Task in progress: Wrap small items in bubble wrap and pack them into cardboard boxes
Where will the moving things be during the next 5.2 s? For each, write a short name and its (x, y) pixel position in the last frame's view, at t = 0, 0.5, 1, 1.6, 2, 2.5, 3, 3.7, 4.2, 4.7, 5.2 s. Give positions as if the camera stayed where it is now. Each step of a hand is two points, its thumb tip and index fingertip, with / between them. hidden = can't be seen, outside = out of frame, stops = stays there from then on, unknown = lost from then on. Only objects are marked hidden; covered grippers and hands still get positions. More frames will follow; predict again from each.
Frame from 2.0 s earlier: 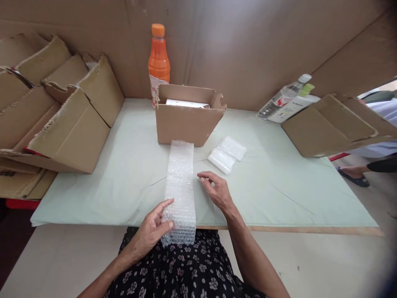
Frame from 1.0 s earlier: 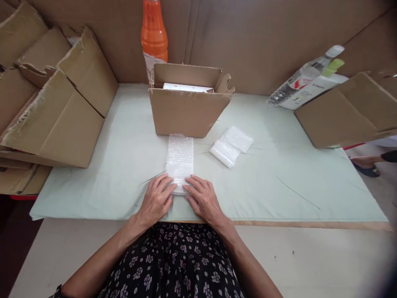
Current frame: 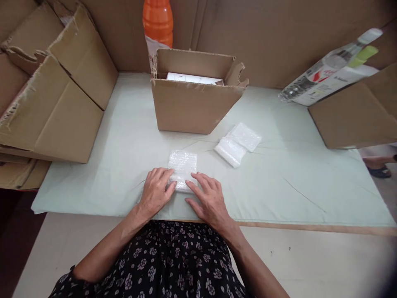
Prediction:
bubble wrap strip: (182, 171) (177, 182) (181, 181) (180, 177) (189, 167) (197, 180) (227, 34) (164, 66) (161, 74) (159, 76) (173, 79)
cardboard box with white carton inside: (194, 96) (194, 96) (194, 96) (194, 96) (194, 96) (194, 96) (194, 96) (197, 97) (195, 98) (196, 99) (202, 102)
left hand: (174, 181)/(176, 172) (177, 183)/(176, 175) (180, 179)/(179, 177) (170, 181)/(181, 168) (184, 175)/(184, 167) (193, 174)/(192, 176) (164, 68)/(163, 62) (157, 81)/(144, 58) (154, 83)/(141, 58) (155, 83)/(141, 58) (162, 84)/(152, 66)
right hand: (188, 193)/(185, 182) (193, 185)/(193, 174) (181, 187)/(181, 184) (191, 187)/(189, 167) (192, 168)/(190, 166) (206, 200)/(192, 164) (235, 41)/(246, 15) (166, 66)/(165, 65) (166, 66)/(160, 68) (166, 65)/(159, 75) (175, 77)/(164, 79)

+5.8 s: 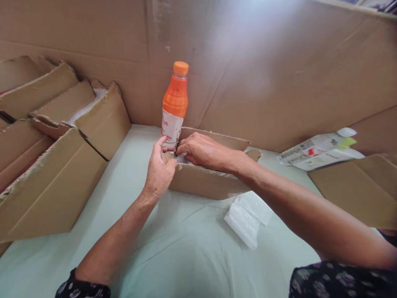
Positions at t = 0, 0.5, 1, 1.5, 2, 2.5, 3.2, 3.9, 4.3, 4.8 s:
bubble wrap strip: (182, 157) (184, 156) (170, 172) (126, 159) hidden hidden hidden hidden hidden hidden
cardboard box with white carton inside: (208, 173) (214, 172) (207, 187) (131, 148) (124, 124) stops
bubble wrap strip: (247, 218) (247, 218) (247, 218) (247, 218) (247, 218) (247, 218) (209, 181) (235, 167) stops
cardboard box with red snack packets: (363, 186) (363, 186) (363, 186) (363, 186) (363, 186) (363, 186) (363, 186) (381, 238) (392, 268) (260, 261)
left hand: (174, 160)/(167, 137) (165, 171)/(164, 158) (170, 208)/(165, 185) (141, 198)/(130, 178) (140, 167)/(131, 154) (138, 171)/(137, 162) (143, 177)/(143, 173) (143, 178)/(143, 174) (146, 178)/(143, 170) (192, 264)/(188, 227)
right hand: (187, 156)/(180, 163) (276, 185)/(279, 171) (225, 208)/(227, 197) (151, 174)/(154, 151) (136, 159)/(146, 144) (148, 200)/(143, 188) (230, 172)/(228, 170) unknown

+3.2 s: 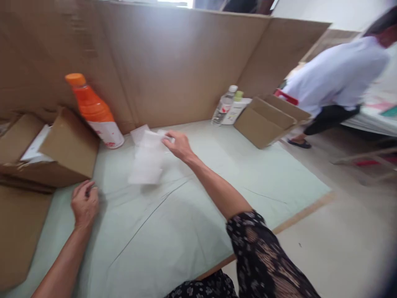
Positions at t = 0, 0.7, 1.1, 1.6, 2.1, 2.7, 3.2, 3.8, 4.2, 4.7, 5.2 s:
bubble wrap strip: (149, 157) (156, 138) (156, 138) (156, 138) (156, 138) (173, 112) (255, 165) (169, 161) (169, 161) (169, 161) (177, 191)
cardboard box with red snack packets: (268, 122) (252, 144) (244, 157) (196, 193) (118, 183) (115, 187) (124, 181) (123, 178) (136, 157) (136, 146) (136, 146)
left hand: (104, 181)/(104, 178) (106, 182)/(106, 179) (108, 181)/(104, 176) (159, 223)/(153, 201) (113, 211)/(102, 205) (115, 211)/(104, 210) (112, 213)/(97, 206) (110, 209)/(103, 203) (124, 183)/(118, 179) (125, 181)/(109, 172) (167, 220)/(176, 211)

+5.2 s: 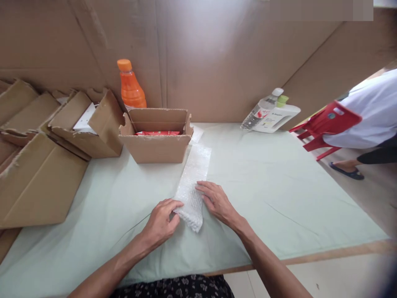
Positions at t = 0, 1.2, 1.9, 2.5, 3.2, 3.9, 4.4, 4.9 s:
bubble wrap strip: (193, 186) (188, 194) (186, 203) (183, 209) (181, 213) (233, 160) (143, 193) (156, 191)
cardboard box with red snack packets: (157, 137) (157, 137) (157, 137) (157, 137) (157, 137) (156, 166) (152, 184) (157, 179)
left hand: (175, 214)/(184, 207) (174, 217)/(182, 212) (175, 212)/(179, 203) (171, 210)/(174, 201) (167, 206)/(162, 184) (132, 187)/(142, 184) (117, 215)/(123, 214) (114, 210)/(104, 193)
right hand: (206, 194)/(195, 189) (196, 220)/(188, 211) (197, 224)/(194, 212) (188, 226)/(187, 209) (189, 217)/(184, 214) (235, 175)/(237, 167) (158, 189)/(162, 193) unknown

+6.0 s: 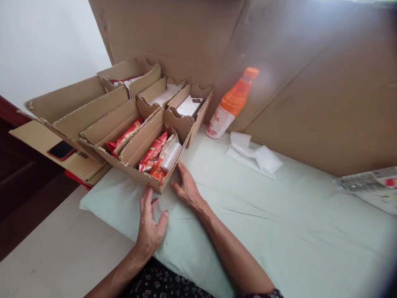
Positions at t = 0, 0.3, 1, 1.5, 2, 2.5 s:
left hand: (162, 209)/(151, 188) (160, 208)/(152, 190) (157, 208)/(156, 196) (158, 210)/(158, 198) (162, 210)/(163, 202) (126, 178)/(133, 166)
right hand: (173, 185)/(175, 163) (175, 187)/(172, 174) (172, 189)/(170, 178) (172, 204)/(171, 194) (253, 164)/(259, 159) (242, 172)/(244, 165)

